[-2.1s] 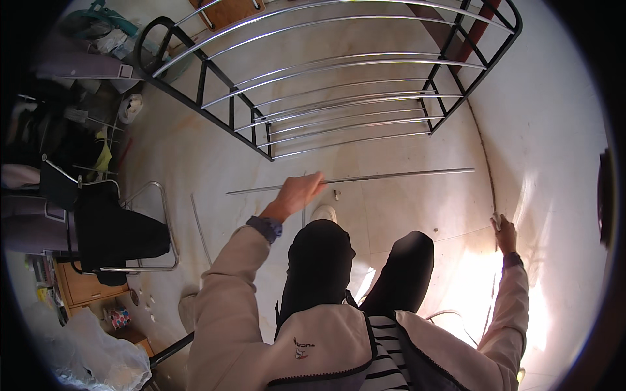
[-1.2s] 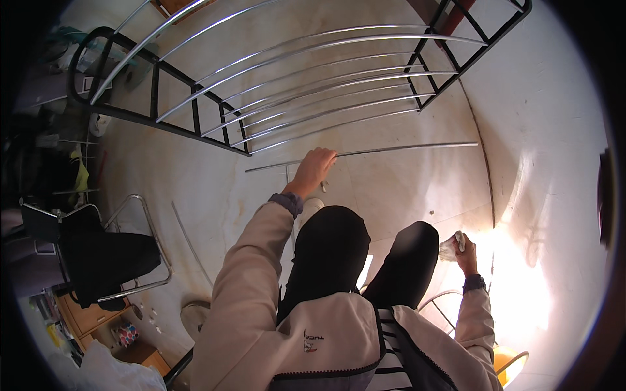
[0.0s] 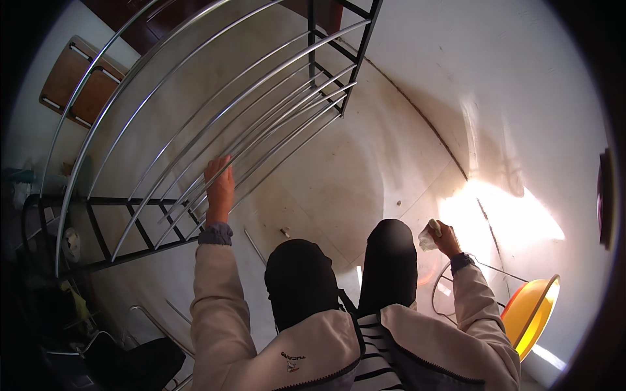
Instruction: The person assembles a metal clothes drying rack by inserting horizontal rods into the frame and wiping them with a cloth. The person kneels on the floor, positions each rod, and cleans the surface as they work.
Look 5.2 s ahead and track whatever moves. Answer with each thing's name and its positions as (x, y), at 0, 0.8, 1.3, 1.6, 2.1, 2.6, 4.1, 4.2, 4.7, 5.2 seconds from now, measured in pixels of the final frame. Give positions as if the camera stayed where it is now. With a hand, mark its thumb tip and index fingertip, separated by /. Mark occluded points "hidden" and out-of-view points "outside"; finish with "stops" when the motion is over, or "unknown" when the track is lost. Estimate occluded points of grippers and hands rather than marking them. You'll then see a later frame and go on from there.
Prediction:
chrome metal rod: (245, 145) (252, 145) (252, 147) (246, 150) (245, 151) (247, 150) (241, 155) (235, 156) hidden hidden
pale yellow cloth: (428, 236) (427, 239) (424, 237) (423, 235) (423, 232) (410, 182) (375, 99) (376, 98) (337, 159) (251, 196)
left hand: (231, 167)/(229, 158) (233, 166)/(232, 164) (236, 165)/(234, 166) (237, 164)/(235, 161) (238, 164)/(236, 158) (238, 163)/(237, 156) (242, 162)/(239, 148) (238, 161)/(233, 146) (179, 259)/(186, 257) (174, 233)/(177, 224)
right hand: (430, 225)/(431, 229) (428, 231)/(429, 231) (425, 228)/(427, 229) (424, 224)/(426, 226) (426, 220)/(428, 223) (409, 167)/(408, 165) (373, 76)/(379, 78) (373, 75)/(381, 77) (325, 148)/(326, 142) (227, 186)/(221, 176)

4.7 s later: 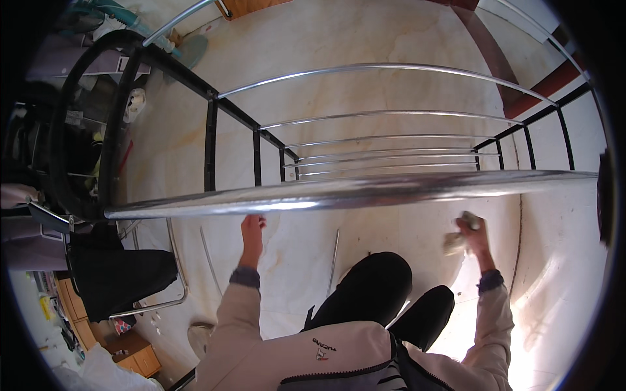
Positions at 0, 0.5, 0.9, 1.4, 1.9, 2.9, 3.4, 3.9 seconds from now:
pale yellow cloth: (458, 237) (376, 213) (371, 223) (373, 222) (372, 218) (367, 208) (368, 209) (371, 213)
left hand: (255, 211)/(263, 213) (271, 187)/(279, 178) (261, 189)/(277, 182) (267, 186)/(283, 181) (270, 187)/(282, 184) (286, 182)/(289, 190) (288, 187)/(290, 193) (280, 186)/(288, 191)
right hand: (458, 221)/(458, 215) (360, 187)/(361, 172) (351, 186)/(352, 178) (360, 181)/(355, 185) (354, 191)/(357, 189) (360, 186)/(356, 184) (361, 182)/(356, 180) (354, 187)/(351, 186)

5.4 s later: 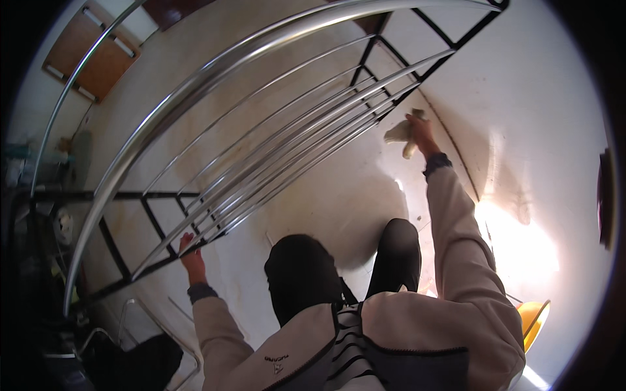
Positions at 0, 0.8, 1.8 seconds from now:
pale yellow cloth: (404, 134) (412, 220) (405, 251)
chrome metal rod: (271, 242) (285, 281) (346, 280)
left hand: (185, 237)/(189, 233) (286, 278)/(285, 278) (400, 261)/(389, 260)
right hand: (408, 117)/(407, 116) (428, 195)/(412, 197) (445, 195)/(426, 212)

